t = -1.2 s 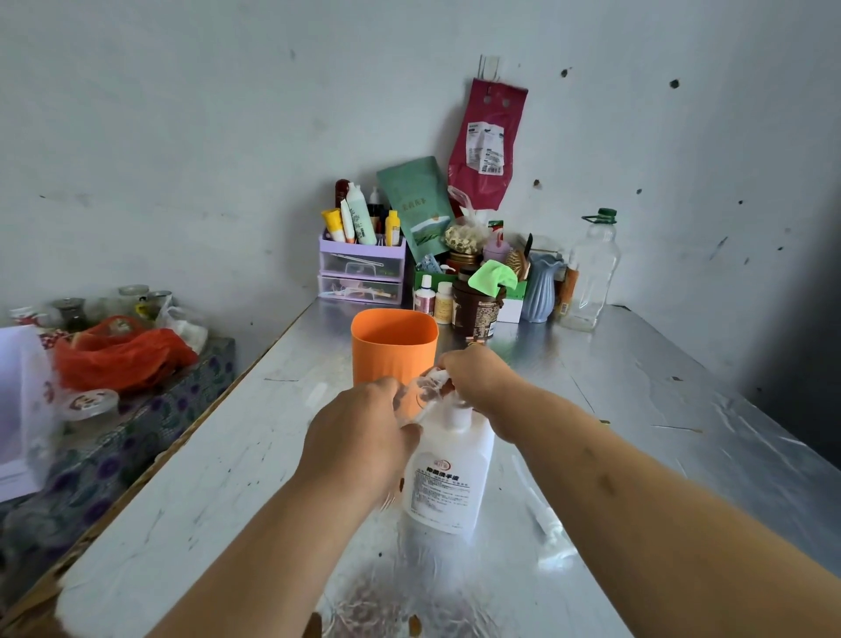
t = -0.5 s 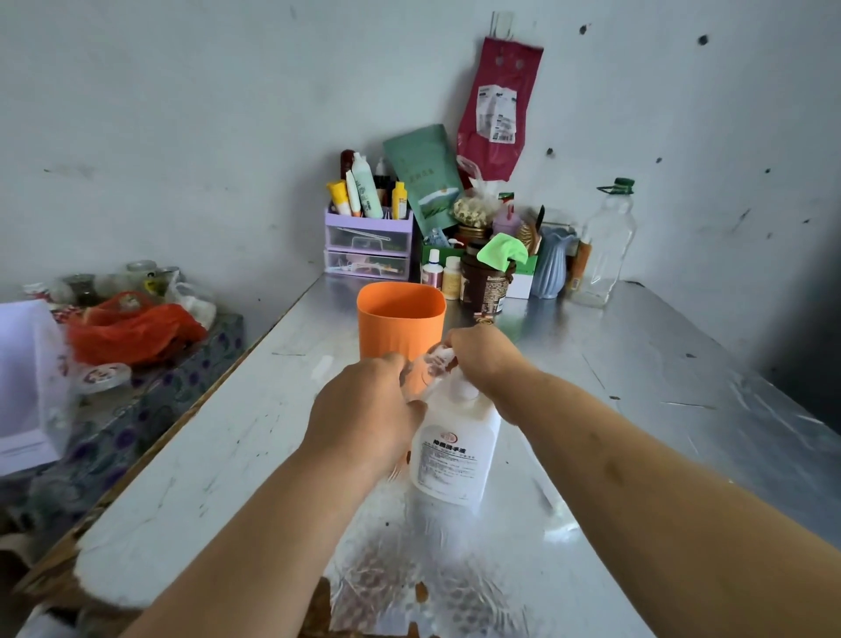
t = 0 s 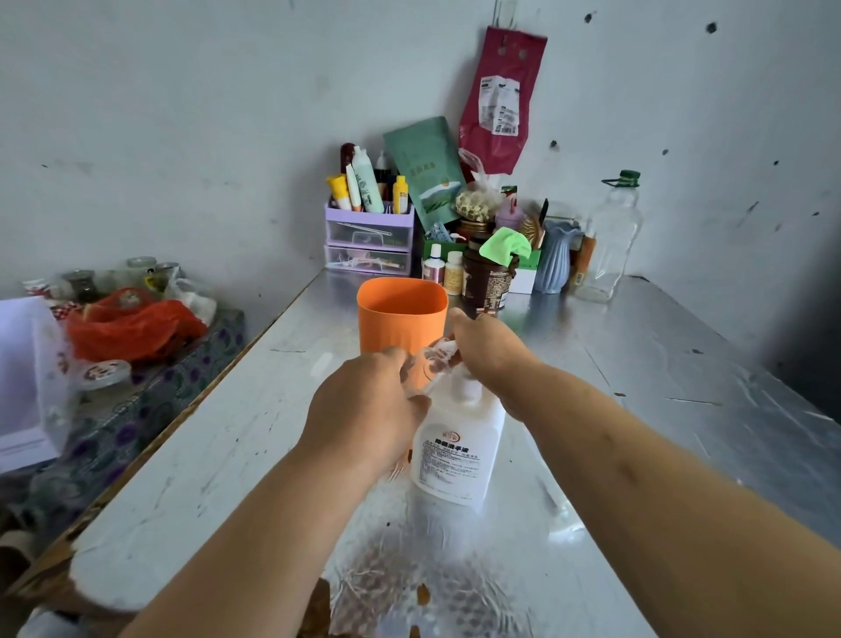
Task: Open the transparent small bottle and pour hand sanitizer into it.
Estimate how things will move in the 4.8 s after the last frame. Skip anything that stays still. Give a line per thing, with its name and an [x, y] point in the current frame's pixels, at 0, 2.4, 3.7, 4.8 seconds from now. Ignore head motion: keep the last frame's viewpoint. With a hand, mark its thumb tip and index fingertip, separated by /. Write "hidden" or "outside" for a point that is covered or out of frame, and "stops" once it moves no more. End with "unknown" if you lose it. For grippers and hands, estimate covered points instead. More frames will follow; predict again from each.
right hand: [458, 325]/[447, 332] [456, 330]/[448, 347] [469, 332]/[463, 344] [464, 329]/[453, 339]

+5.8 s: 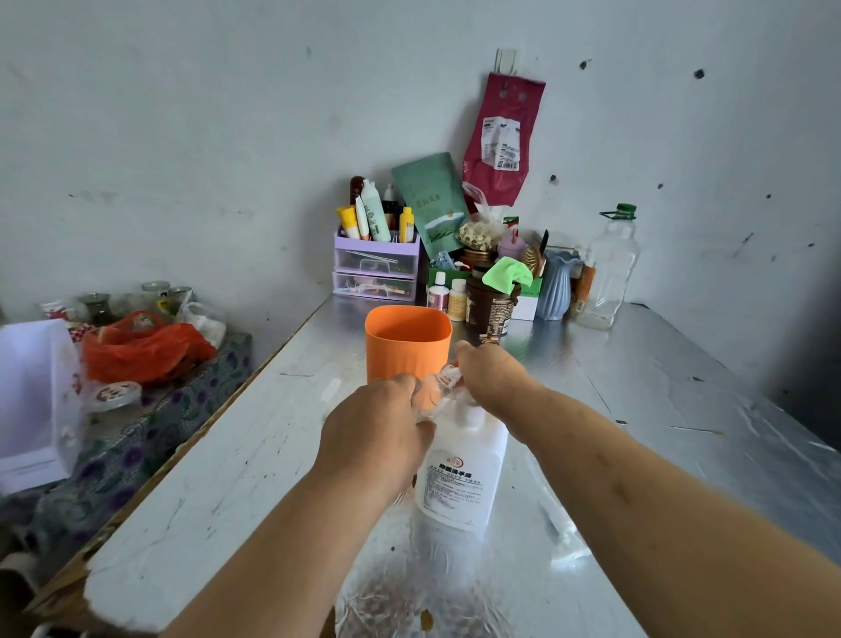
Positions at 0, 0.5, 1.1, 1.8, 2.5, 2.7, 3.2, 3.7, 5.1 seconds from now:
left hand: [435, 407]/[421, 393] [431, 413]/[419, 401] [434, 407]/[421, 399] [436, 410]/[422, 395] [432, 414]/[423, 397] [433, 416]/[418, 412] [434, 409]/[424, 386] [430, 414]/[421, 398] [440, 416]/[426, 386]

